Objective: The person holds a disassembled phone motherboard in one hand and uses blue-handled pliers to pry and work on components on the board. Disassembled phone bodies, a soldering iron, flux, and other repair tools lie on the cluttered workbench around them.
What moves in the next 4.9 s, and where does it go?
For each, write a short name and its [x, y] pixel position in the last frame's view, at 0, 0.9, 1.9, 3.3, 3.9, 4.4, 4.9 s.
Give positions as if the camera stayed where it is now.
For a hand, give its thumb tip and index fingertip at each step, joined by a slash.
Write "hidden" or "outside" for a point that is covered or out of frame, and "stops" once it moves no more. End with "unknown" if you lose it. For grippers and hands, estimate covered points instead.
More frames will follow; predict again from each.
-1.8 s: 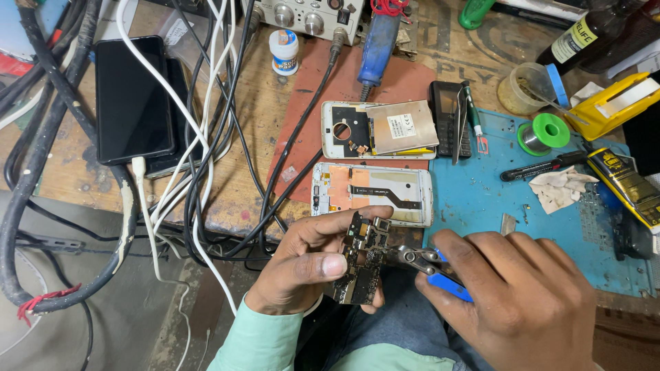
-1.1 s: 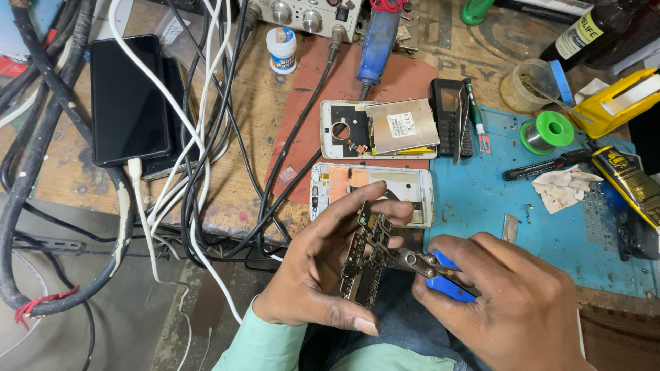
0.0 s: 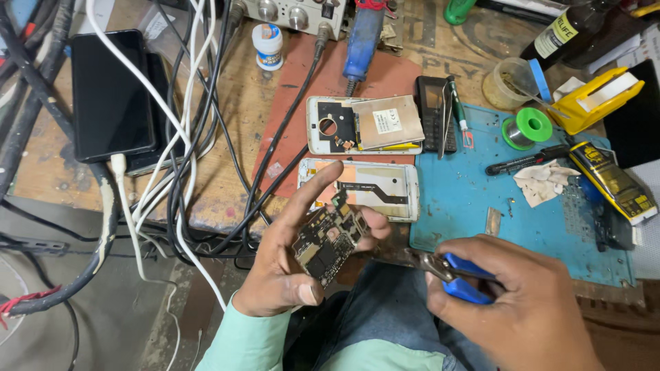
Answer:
black phone motherboard: [328, 239] [343, 238] [353, 256] [349, 249] [352, 242] [353, 250] [359, 257]
blue-handled pliers: [450, 274] [406, 267] [406, 291] [406, 278] stops
left hand: [315, 289]/[340, 174] [305, 252]/[370, 208] [322, 257]/[383, 243] [314, 227]/[378, 236] [328, 247]/[377, 227] [325, 232]/[383, 236] [331, 223]/[386, 242]
right hand: [434, 291]/[446, 257] [398, 282]/[406, 234] [390, 310]/[387, 289] [397, 298]/[398, 251] [395, 294]/[403, 257] [407, 292]/[409, 245] [403, 290]/[407, 247]

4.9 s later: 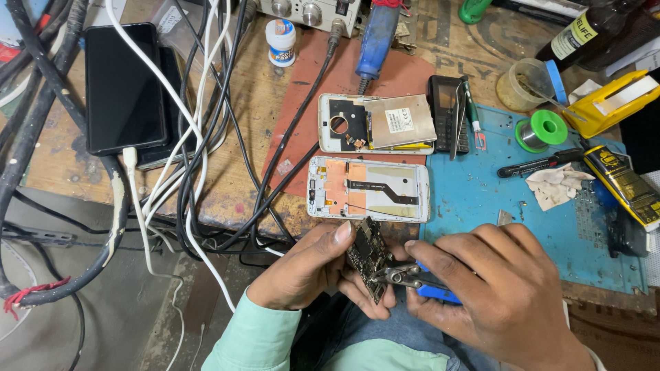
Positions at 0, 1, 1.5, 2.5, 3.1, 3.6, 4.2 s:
left hand: [341, 225]/[395, 245] [351, 219]/[399, 259] [344, 220]/[397, 240] [345, 216]/[393, 248] [338, 219]/[393, 237] [335, 233]/[391, 244] [344, 238]/[403, 247]
right hand: [412, 293]/[417, 250] [407, 287]/[423, 251] [406, 290]/[416, 256] [410, 291]/[424, 253] [401, 295]/[402, 274] [399, 311]/[401, 292] [403, 311]/[396, 297]

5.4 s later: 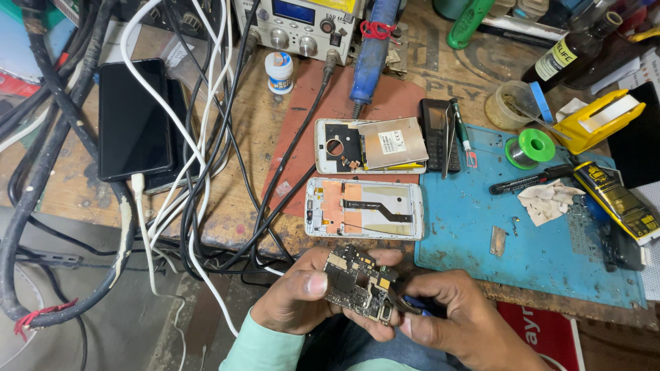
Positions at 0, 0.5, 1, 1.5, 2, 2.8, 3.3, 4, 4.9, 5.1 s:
black phone motherboard: [360, 283] [350, 273] [352, 271] [354, 279] [356, 278] [361, 274] [363, 273] [355, 284] [363, 273] [357, 282]
blue-handled pliers: [411, 304] [420, 293] [418, 288] [419, 294] [413, 294] [420, 277] [420, 275] [409, 289] [417, 276] [417, 283]
left hand: [317, 279]/[389, 256] [317, 295]/[378, 240] [337, 314]/[378, 225] [329, 323]/[386, 251] [330, 324]/[386, 236] [359, 337]/[361, 219] [366, 333]/[363, 219] [344, 341]/[373, 229] [366, 333]/[361, 219] [350, 340]/[364, 228]
right hand: [410, 324]/[401, 320] [404, 309]/[412, 275] [407, 298]/[417, 262] [398, 305]/[402, 281] [399, 306]/[385, 293] [403, 281]/[426, 249] [404, 282]/[426, 255] [401, 298]/[408, 301] [401, 279]/[422, 255] [401, 296]/[409, 285]

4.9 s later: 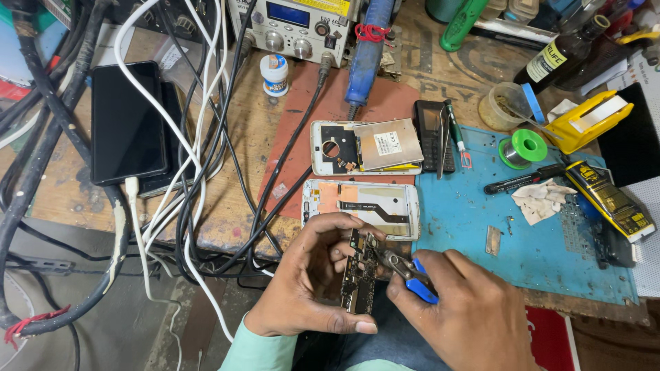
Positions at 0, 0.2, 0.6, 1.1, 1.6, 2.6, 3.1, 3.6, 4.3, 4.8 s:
black phone motherboard: [360, 274] [354, 284] [357, 285] [359, 279] [356, 279] [360, 282] [369, 285] [377, 295] [354, 293] [327, 266]
blue-handled pliers: [414, 276] [414, 284] [419, 281] [419, 282] [414, 284] [419, 288] [420, 286] [421, 283] [416, 295] [428, 299]
left hand: [364, 334]/[357, 221] [348, 341]/[360, 229] [352, 343]/[364, 228] [359, 339]/[356, 223] [359, 341]/[355, 224] [362, 342]/[358, 232] [369, 341]/[362, 248] [374, 335]/[382, 257] [349, 360]/[351, 233] [326, 322]/[326, 208]
right hand: [398, 280]/[419, 256] [399, 297]/[406, 285] [400, 297]/[401, 283] [398, 290]/[415, 260] [396, 291]/[413, 268] [400, 299]/[410, 285] [401, 296]/[410, 265] [405, 295]/[417, 280] [406, 306]/[402, 311] [406, 308]/[420, 285]

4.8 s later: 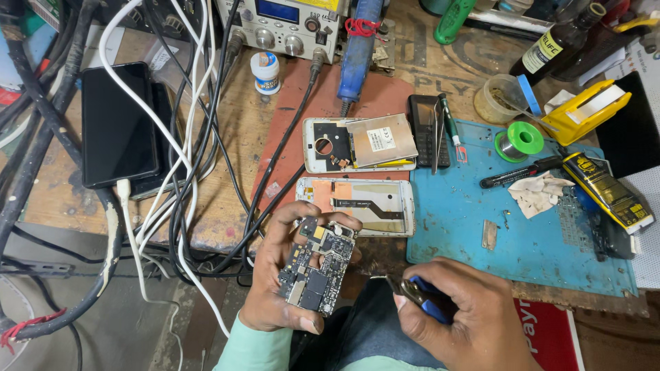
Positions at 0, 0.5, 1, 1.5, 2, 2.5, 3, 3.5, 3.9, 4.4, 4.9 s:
black phone motherboard: [317, 265] [325, 280] [336, 285] [340, 288] [331, 289] [341, 286] [352, 291] [359, 280] [342, 279] stops
blue-handled pliers: [421, 296] [417, 294] [414, 282] [413, 283] [416, 294] [424, 303] [419, 302] [427, 294] [400, 285] stops
left hand: [314, 321]/[316, 206] [316, 342]/[335, 215] [329, 353]/[345, 222] [338, 354]/[347, 225] [311, 333]/[362, 242] [337, 352]/[350, 225] [347, 356]/[353, 231] [304, 320]/[370, 209] [315, 216]/[374, 251] [334, 223]/[365, 255] [328, 221]/[363, 248]
right hand: [399, 305]/[412, 281] [400, 299]/[415, 270] [398, 283]/[419, 251] [396, 283]/[417, 255] [400, 300]/[421, 271] [400, 307]/[415, 276] [400, 309]/[416, 279] [414, 305]/[422, 285] [393, 299]/[407, 263] [393, 293]/[405, 259] [391, 296]/[407, 265]

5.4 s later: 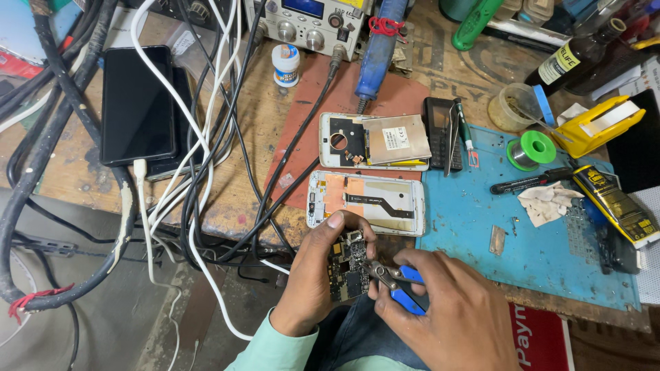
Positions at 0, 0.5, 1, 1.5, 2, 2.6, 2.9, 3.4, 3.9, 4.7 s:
black phone motherboard: [349, 266] [351, 267] [352, 266] [353, 275] [353, 271] [355, 269] [355, 270] [353, 267] [371, 234] [346, 231]
blue-handled pliers: [400, 285] [401, 283] [394, 277] [398, 281] [396, 279] [391, 284] [395, 292] [405, 294] [444, 295] hidden
left hand: [333, 215]/[368, 234] [335, 215]/[370, 237] [337, 215]/[372, 237] [343, 222]/[373, 253] [338, 220]/[367, 246] [341, 219]/[369, 239] [341, 221]/[370, 243] [329, 220]/[367, 235] [316, 203]/[370, 210] [302, 200]/[357, 187]
right hand: [380, 294]/[403, 261] [379, 287]/[406, 248] [376, 283]/[401, 248] [385, 294]/[402, 259] [388, 285]/[402, 259] [386, 287]/[401, 264] [381, 298]/[401, 273] [386, 300]/[411, 278] [424, 302]/[442, 273] [452, 324]/[453, 302]

